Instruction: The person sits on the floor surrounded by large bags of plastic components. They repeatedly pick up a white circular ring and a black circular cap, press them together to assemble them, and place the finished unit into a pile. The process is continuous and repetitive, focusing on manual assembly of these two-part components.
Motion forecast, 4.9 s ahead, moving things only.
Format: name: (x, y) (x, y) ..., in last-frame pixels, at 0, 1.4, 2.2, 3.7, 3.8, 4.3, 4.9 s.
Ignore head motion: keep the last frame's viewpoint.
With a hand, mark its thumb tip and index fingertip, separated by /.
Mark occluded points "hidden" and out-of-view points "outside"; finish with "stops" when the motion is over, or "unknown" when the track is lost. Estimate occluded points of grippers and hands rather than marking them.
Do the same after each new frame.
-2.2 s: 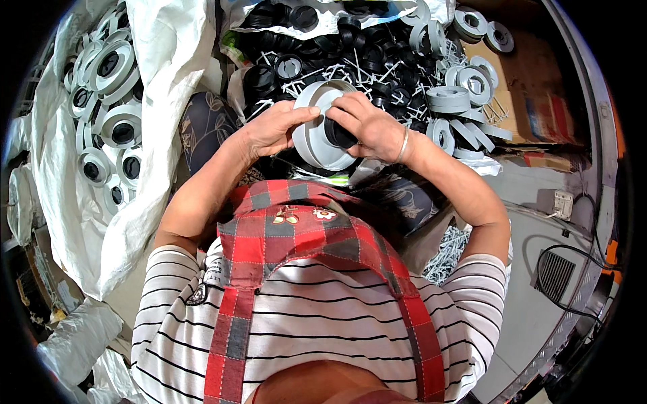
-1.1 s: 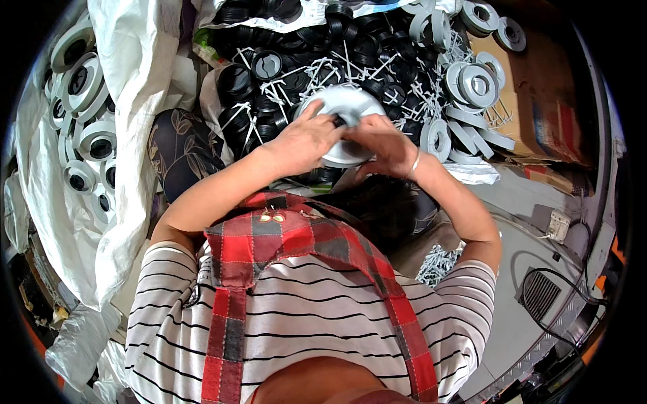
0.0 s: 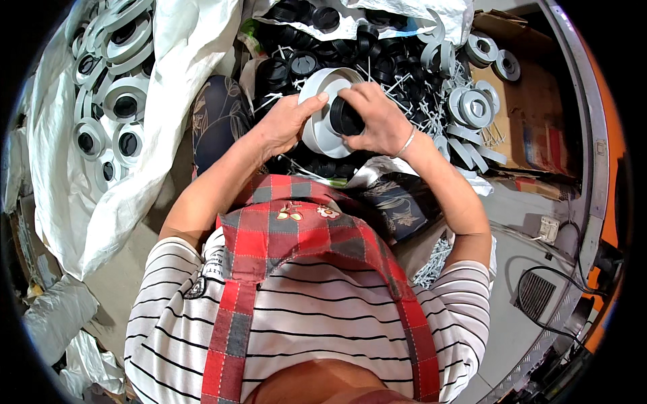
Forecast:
white plastic ring: (329, 111) (327, 111) (302, 91) (127, 38) stops
black round cap: (346, 115) (342, 119) (320, 96) (123, 34) stops
white plastic ring: (341, 127) (341, 127) (341, 127) (300, 91) (292, 86) (271, 78) (320, 104)
left hand: (324, 95)/(334, 102) (326, 96)/(336, 103) (306, 86)/(307, 77) (301, 80)/(299, 81) (296, 77)/(291, 76) (288, 75)/(270, 75) (307, 86)/(319, 91)
right hand: (352, 138)/(342, 92) (343, 136)/(339, 93) (317, 118)/(331, 56) (365, 108)/(365, 98) (378, 121)/(385, 114) (319, 87)/(334, 89) (333, 120)/(337, 77)

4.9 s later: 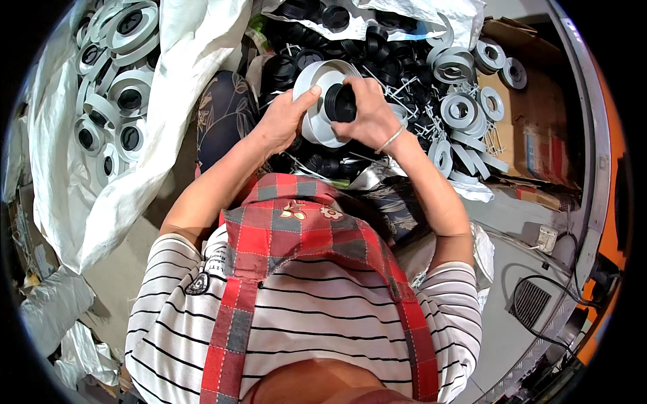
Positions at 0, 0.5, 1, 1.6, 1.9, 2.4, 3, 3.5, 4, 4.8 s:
white plastic ring: (326, 103) (317, 84) (74, 95) stops
black round cap: (341, 102) (332, 86) (73, 93) stops
white plastic ring: (389, 117) (389, 117) (368, 98) (285, 94) (329, 111) (337, 122) (331, 96) outside (151, 27) (151, 27)
black round cap: hidden hidden hidden (334, 98) (348, 111) (353, 124) (344, 101) outside (157, 16) (148, 69)
white plastic ring: hidden hidden hidden (440, 158) (440, 158) (440, 158) (440, 158) (442, 167) (373, 118) (340, 106)
left hand: (316, 87)/(327, 92) (321, 92)/(321, 82) (292, 60)/(283, 56) (298, 90)/(298, 92) (326, 102)/(335, 106) (337, 113)/(346, 112) (346, 109)/(344, 104) outside (356, 102)/(363, 101) (339, 105)/(345, 104)
right hand: (340, 122)/(346, 79) (353, 108)/(350, 144) (367, 134)/(375, 110) (339, 114)/(342, 107) (342, 131)/(356, 91) (355, 145)/(351, 105) (350, 123)/(357, 137) (435, 152)/(447, 159) (394, 101)/(391, 98) (349, 127)/(362, 90)

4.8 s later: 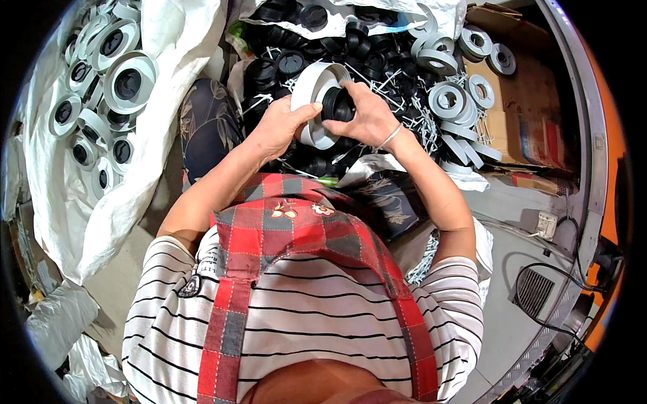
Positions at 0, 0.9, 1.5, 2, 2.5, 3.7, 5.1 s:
white plastic ring: (318, 104) outside hidden hidden hidden hidden hidden
black round cap: (338, 105) outside hidden hidden hidden hidden hidden
bunch of white plastic rings: (461, 144) (461, 144) (461, 137) (362, 121) (299, 120) stops
bunch of white plastic rings: (451, 102) (451, 102) (451, 102) (451, 102) (436, 90) (351, 100) (351, 100)
bunch of white plastic rings: (436, 56) (436, 56) (436, 56) (436, 56) (436, 56) (429, 49) (293, 77)
left hand: (317, 104)/(324, 102) (180, 11)/(151, 2) (274, 40)/(259, 9) (311, 60)/(293, 56) (286, 68)/(267, 65) (284, 64)/(276, 61) (254, 54)/(243, 54)
right hand: (330, 124)/(342, 87) (411, 126)/(426, 99) (457, 156)/(462, 137) (399, 131)/(411, 96) (448, 92)/(441, 100) (423, 59)/(439, 47) (441, 105)/(444, 96)

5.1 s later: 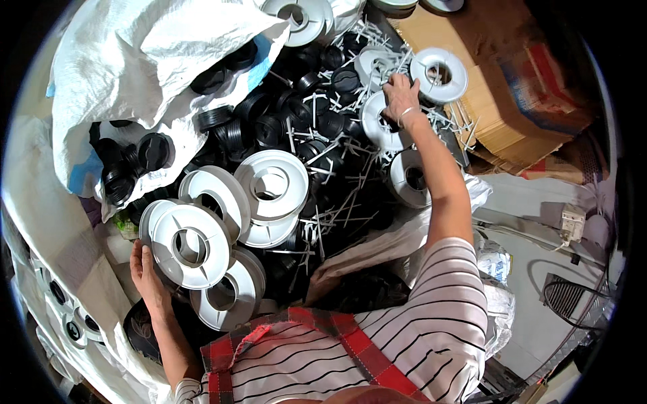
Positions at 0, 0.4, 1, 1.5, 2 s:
white plastic ring: (438, 75) (215, 157) (159, 202) (165, 197) (145, 216)
white plastic ring: (388, 121) (279, 248) (268, 289) stops
white plastic ring: (379, 69) (329, 152) (284, 168) stops
white plastic ring: (413, 179) (413, 179) (401, 171) (336, 203) (296, 260)
left hand: (143, 249)/(139, 240) (123, 248)/(124, 238) (129, 246)/(134, 236) (160, 237)/(129, 217) (159, 252)/(140, 235)
right hand: (389, 106)/(388, 92) (283, 235)/(252, 203) (422, 157)/(460, 156) (350, 213)/(348, 188) (318, 225)/(322, 203)

